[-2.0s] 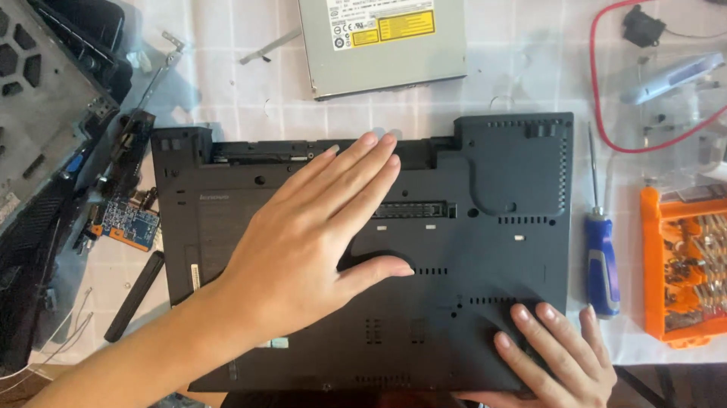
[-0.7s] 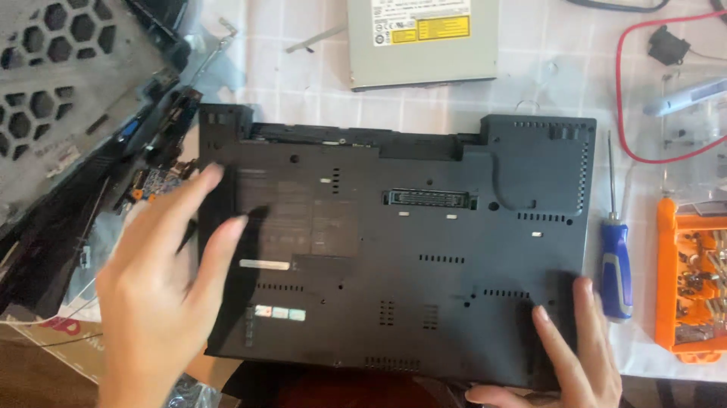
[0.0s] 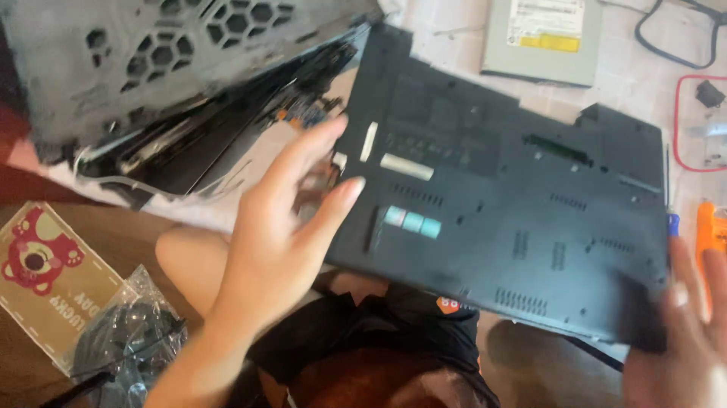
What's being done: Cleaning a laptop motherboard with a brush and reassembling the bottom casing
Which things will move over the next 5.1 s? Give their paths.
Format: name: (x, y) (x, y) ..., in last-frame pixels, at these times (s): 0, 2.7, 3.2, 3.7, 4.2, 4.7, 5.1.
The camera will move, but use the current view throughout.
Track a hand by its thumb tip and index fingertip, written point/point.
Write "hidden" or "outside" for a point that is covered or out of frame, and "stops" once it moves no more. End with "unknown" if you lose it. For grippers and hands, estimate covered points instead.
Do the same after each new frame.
black laptop bottom casing: (500, 204) hidden hidden (520, 204) (518, 210) (498, 180) (508, 191)
perforated metal hard drive caddy: hidden (350, 236) (160, 27) stops
left hand: (352, 184)/(343, 124) (341, 255)/(334, 200) (93, 2)/outside (312, 144)/(308, 120) (341, 165)/(333, 130) (320, 152)/(297, 99) (316, 151)/(299, 104)

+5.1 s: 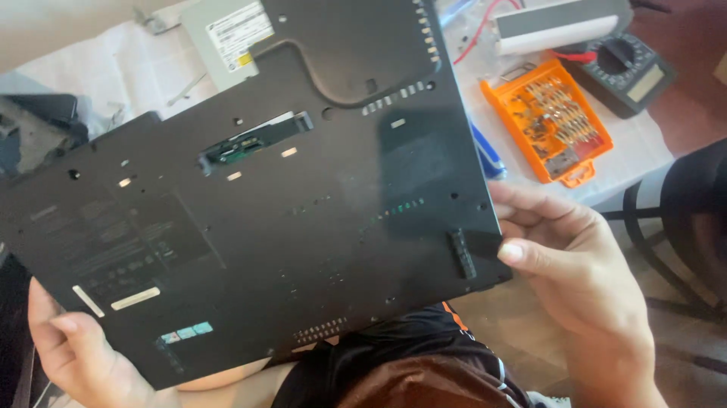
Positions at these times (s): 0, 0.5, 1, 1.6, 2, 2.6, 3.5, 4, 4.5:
black laptop bottom casing: (261, 221) (285, 216) (312, 219) (309, 212) (314, 209) (317, 216) (308, 211) (319, 225) (299, 225)
left hand: (68, 312)/(37, 276) (108, 302)/(70, 278) (158, 289)/(124, 261) (146, 279)/(113, 253) (140, 274)/(111, 244) (140, 164)/(105, 152) (120, 162)/(138, 151) (294, 107)/(285, 70) (421, 87)/(393, 45)
right hand: (509, 257)/(493, 188) (482, 241)/(475, 198) (486, 231)/(491, 202) (479, 225)/(483, 198) (477, 225)/(472, 191) (476, 226)/(469, 195) (472, 267)/(467, 205) (454, 265)/(456, 209) (436, 282)/(451, 211)

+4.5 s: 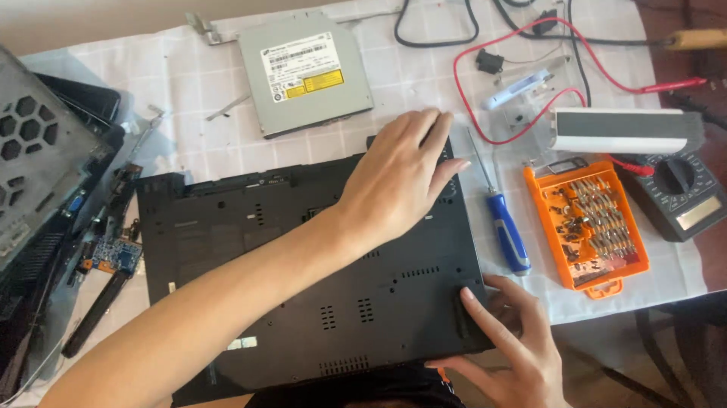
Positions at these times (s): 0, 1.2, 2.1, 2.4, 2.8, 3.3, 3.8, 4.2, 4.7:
black laptop bottom casing: (312, 272) (309, 256) (302, 259) (316, 250) (325, 203) (334, 195) (322, 180) (323, 174) (334, 148)
left hand: (469, 166)/(451, 116) (335, 261)/(288, 164) (397, 201)/(400, 135) (432, 164)/(435, 112) (438, 169)/(441, 114) (440, 169)/(447, 140) (437, 165)/(442, 146) (433, 167)/(441, 154) (438, 150)/(421, 132)
right hand: (435, 357)/(468, 294) (351, 264)/(355, 172) (360, 282)/(368, 225) (376, 326)/(387, 268) (397, 281)/(384, 255) (522, 230)/(486, 217) (452, 207)/(460, 168) (467, 207)/(451, 188) (461, 186)/(447, 169)

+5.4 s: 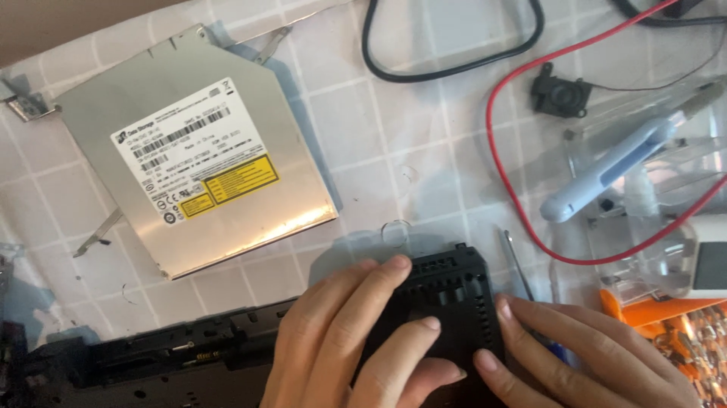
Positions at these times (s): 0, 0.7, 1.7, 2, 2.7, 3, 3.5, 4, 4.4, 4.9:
black laptop bottom casing: (250, 383) (260, 365) outside outside outside outside outside outside outside outside
left hand: (461, 367)/(429, 318) (453, 361)/(429, 289) (454, 366)/(432, 295) (446, 347)/(429, 285) (440, 345)/(435, 286) (453, 361)/(442, 298) (451, 361)/(439, 292) (457, 375)/(440, 299) (456, 378)/(437, 302) (455, 389)/(432, 308)
right hand: outside/(465, 357) (516, 395)/(472, 336) outside outside outside outside outside (709, 376)/(720, 373) (713, 398)/(715, 372) (711, 388)/(714, 379)

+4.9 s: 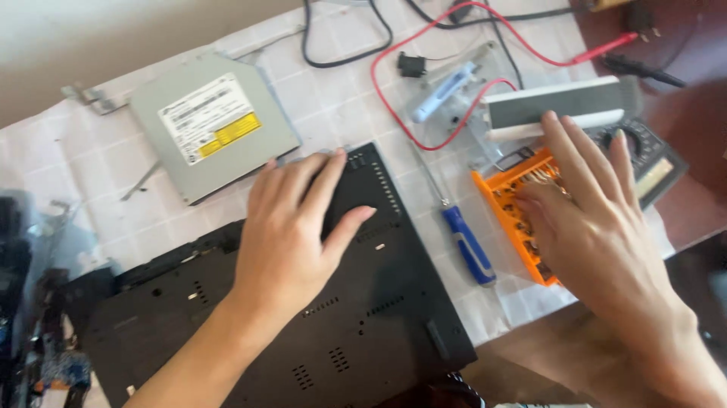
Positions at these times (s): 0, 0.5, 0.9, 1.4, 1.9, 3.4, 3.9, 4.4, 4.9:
blue-handled screwdriver: (460, 229) (460, 229) (460, 229) (460, 229) (454, 239) (414, 73) (399, 73) (424, 51) (439, 41)
left hand: (369, 208)/(344, 154) (363, 207)/(335, 150) (358, 205)/(328, 151) (357, 207)/(328, 153) (354, 208)/(328, 156) (406, 204)/(341, 125) (408, 204)/(343, 123) stops
right hand: (530, 207)/(530, 201) (454, 160)/(443, 172) (371, 133)/(372, 151) (366, 145)/(369, 146) (442, 259)/(445, 215) (404, 93)/(388, 95) (386, 98)/(374, 100) (409, 69)/(415, 97) (426, 59)/(424, 94)

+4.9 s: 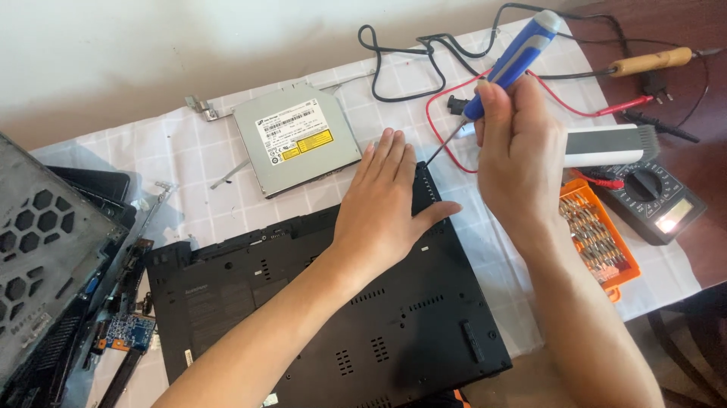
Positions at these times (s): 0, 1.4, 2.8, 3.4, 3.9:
blue-handled screwdriver: (500, 77) (501, 129) (500, 115) (495, 94) (472, 80)
left hand: (458, 209)/(409, 144) (506, 136)/(526, 92) (524, 122)/(528, 83) (506, 104)/(525, 56) (495, 83)/(507, 11)
right hand: (492, 86)/(486, 114) (454, 142)/(473, 116) (449, 148)/(455, 129) (453, 128)/(471, 93) (440, 127)/(445, 99)

